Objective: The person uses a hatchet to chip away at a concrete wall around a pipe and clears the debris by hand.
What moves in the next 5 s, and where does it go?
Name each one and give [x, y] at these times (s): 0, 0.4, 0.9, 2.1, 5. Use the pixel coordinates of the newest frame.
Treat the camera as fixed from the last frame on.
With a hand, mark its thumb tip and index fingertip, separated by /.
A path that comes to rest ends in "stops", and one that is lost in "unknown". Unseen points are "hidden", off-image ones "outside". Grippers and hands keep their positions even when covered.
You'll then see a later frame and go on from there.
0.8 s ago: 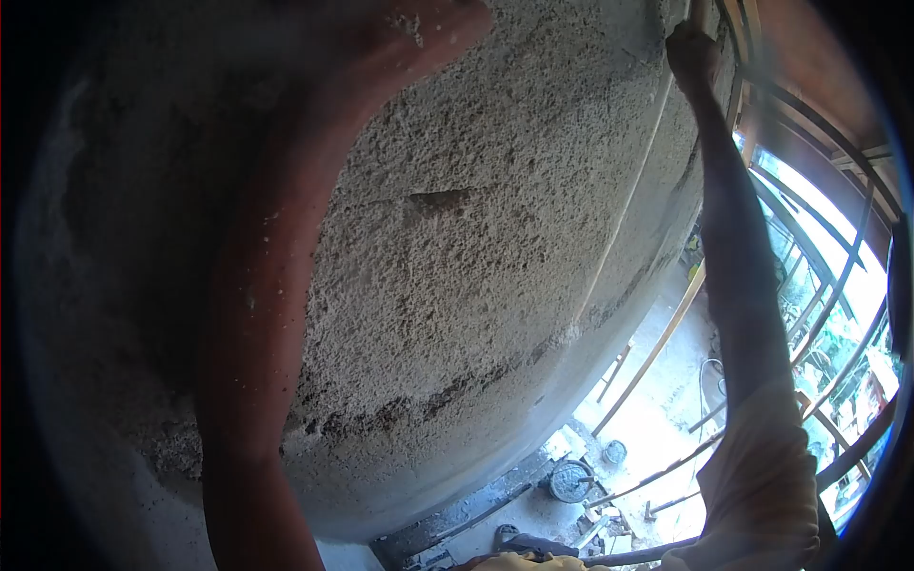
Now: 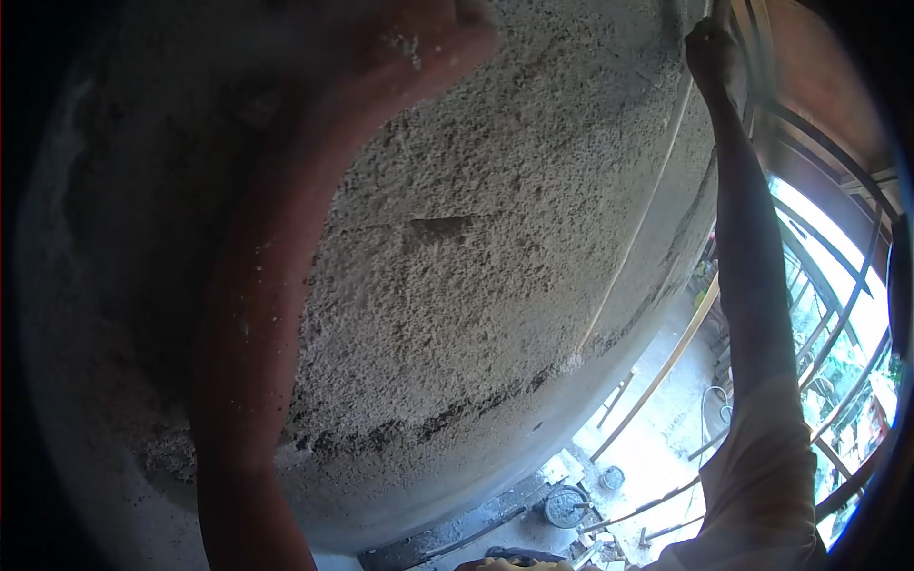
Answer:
hatchet with wooden handle: [718, 10] [708, 6] [704, 53] [751, 174] [630, 379]
left hand: outside outside outside outside [669, 89]/[678, 53]
right hand: [703, 25]/[708, 38] [691, 18]/[699, 31] [699, 73]/[703, 94] [737, 192]/[722, 218] [631, 414]/[625, 428]

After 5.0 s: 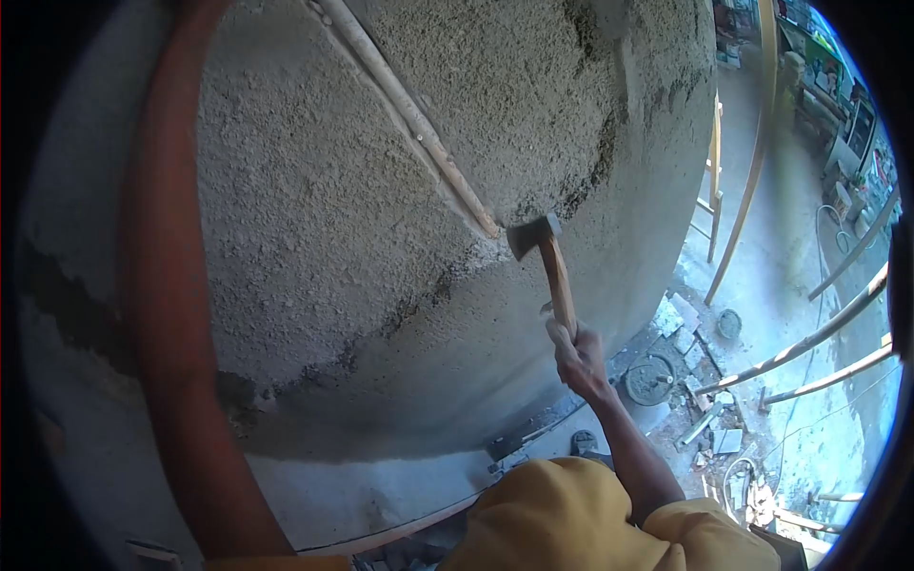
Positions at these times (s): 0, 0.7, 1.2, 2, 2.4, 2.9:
hatchet with wooden handle: [554, 268] [579, 307] [600, 301] [475, 123] [354, 25] outside
right hand: [555, 324]/[555, 342] [571, 353]/[571, 373] [589, 344]/[591, 367] [485, 215]/[485, 201] [376, 88]/[405, 54] [368, 33]/[386, 25]

